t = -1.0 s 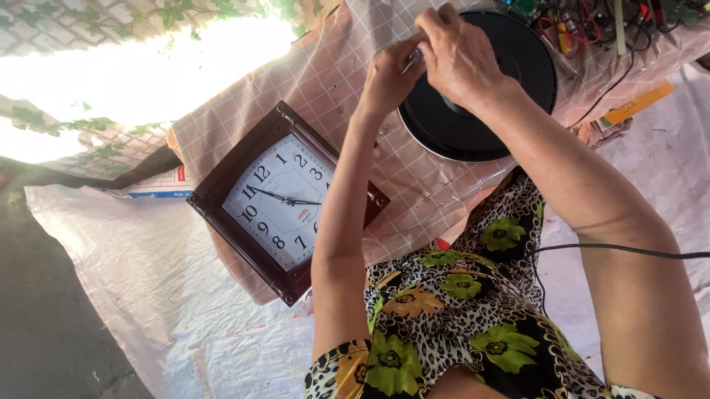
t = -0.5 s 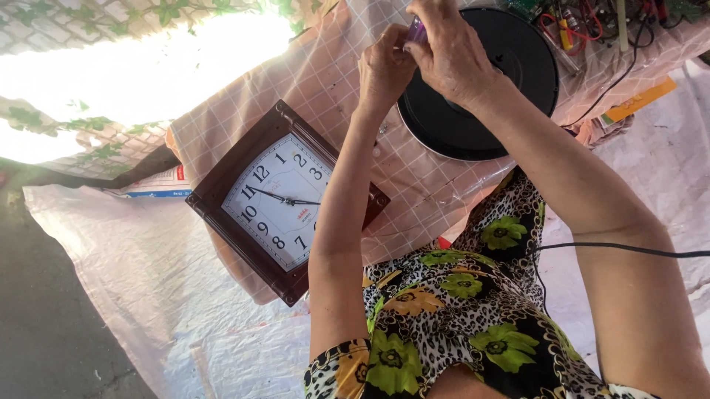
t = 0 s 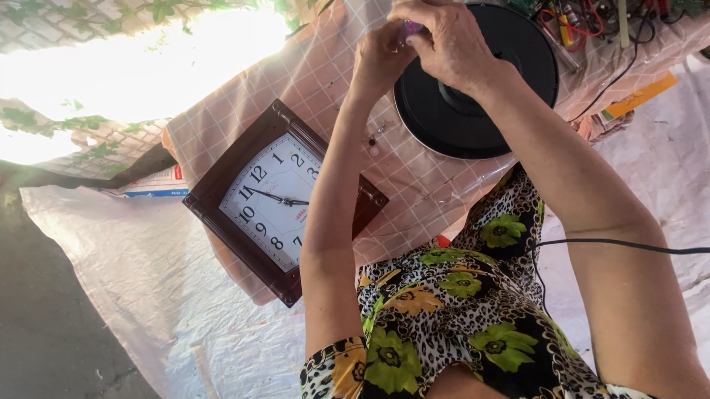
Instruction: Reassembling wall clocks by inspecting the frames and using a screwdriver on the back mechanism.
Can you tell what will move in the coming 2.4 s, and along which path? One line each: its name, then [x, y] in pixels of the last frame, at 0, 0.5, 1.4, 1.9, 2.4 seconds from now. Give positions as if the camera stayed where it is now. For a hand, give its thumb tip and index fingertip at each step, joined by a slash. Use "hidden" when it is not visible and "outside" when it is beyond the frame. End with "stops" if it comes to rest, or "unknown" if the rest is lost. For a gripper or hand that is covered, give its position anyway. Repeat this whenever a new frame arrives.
left hand: [415, 48]/[413, 35] [422, 46]/[416, 25] [414, 50]/[403, 23] [417, 52]/[408, 27] [423, 51]/[415, 27]
right hand: [412, 38]/[391, 16] [413, 26]/[405, 18] [413, 26]/[406, 8] stops

